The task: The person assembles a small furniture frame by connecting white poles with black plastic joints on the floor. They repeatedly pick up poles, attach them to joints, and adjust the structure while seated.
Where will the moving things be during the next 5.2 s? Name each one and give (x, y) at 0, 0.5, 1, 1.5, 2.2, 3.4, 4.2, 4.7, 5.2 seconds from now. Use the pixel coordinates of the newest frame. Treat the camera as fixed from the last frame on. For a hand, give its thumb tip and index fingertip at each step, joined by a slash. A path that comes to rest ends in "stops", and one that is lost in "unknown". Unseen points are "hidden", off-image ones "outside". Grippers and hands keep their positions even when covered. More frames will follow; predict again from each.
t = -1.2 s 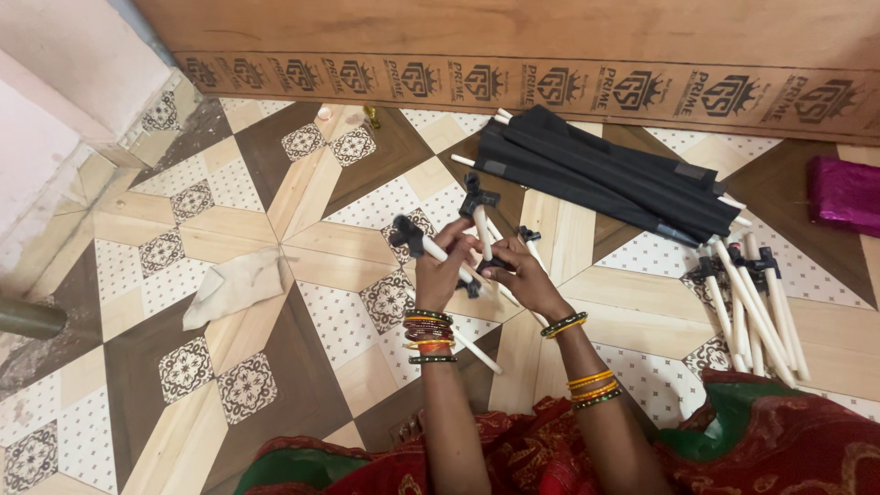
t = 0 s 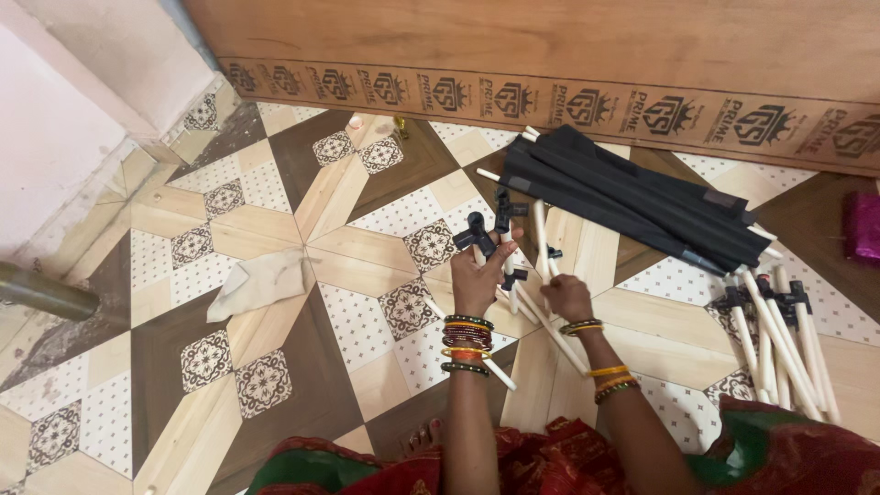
pair of white poles with black joints at both ends: (492, 247) (500, 245) (458, 251) (489, 246) (494, 248) (492, 246) (491, 251) (465, 245) (477, 242)
plain white pole: (542, 245) (544, 194) (519, 282) (525, 304) stops
white pole with black joint: (555, 272) (555, 272) (560, 281) (569, 259) (500, 132) (473, 132) (468, 152) (404, 139) (443, 142)
white pole with black joint: hidden hidden (511, 308) (511, 308) (511, 308) (511, 308) (511, 308) (511, 308) (514, 287)
left hand: (512, 242)/(512, 234) (519, 241)/(520, 231) (473, 236)/(471, 223) (505, 238)/(506, 227) (511, 240)/(513, 230) (504, 243)/(506, 234) (500, 248)/(494, 231) (479, 234)/(481, 224) (499, 235)/(496, 232)
right hand: (543, 287)/(547, 289) (560, 261)/(560, 257) (547, 309)/(553, 305) (563, 295)/(573, 293) (497, 191)/(492, 155) (482, 202)/(486, 180) (476, 208)/(487, 193) (554, 212)/(557, 205) (510, 310)/(515, 307)

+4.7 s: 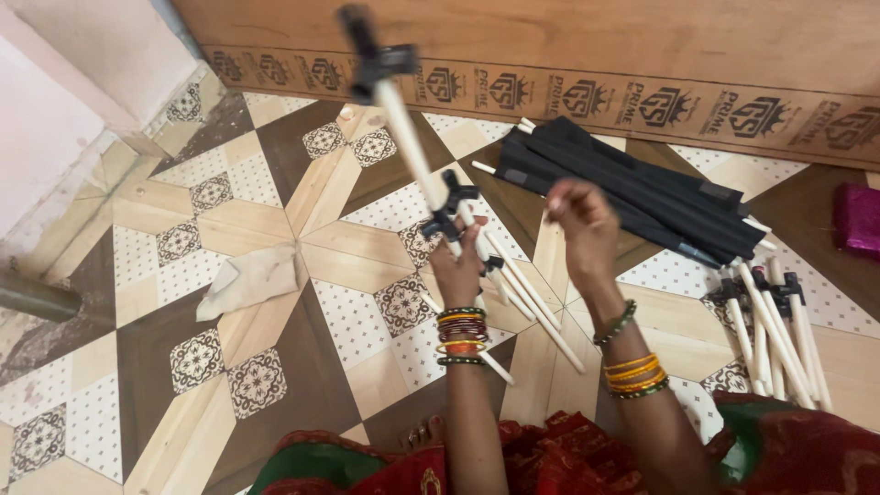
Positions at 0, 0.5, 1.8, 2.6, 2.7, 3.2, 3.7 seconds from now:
pair of white poles with black joints at both ends: (463, 239) (476, 236) (502, 244) (495, 243) (499, 242) stops
white pole with black joint: (403, 132) (447, 136) (507, 151) (484, 145) (491, 145) (503, 139) (492, 144)
white pole with black joint: (512, 296) (511, 281) (527, 122) (520, 120) (530, 122) (541, 118) (554, 102)
left hand: (477, 228)/(479, 218) (498, 229)/(495, 225) (523, 239)/(520, 241) (517, 238)/(514, 236) (517, 239)/(517, 235) (526, 237)/(524, 238) (521, 233)/(517, 244)
right hand: (553, 204)/(557, 198) (507, 304)/(512, 300) (530, 171)/(527, 144) (521, 177)/(516, 158) (524, 176)/(520, 153) (631, 64)/outside (557, 27)/outside

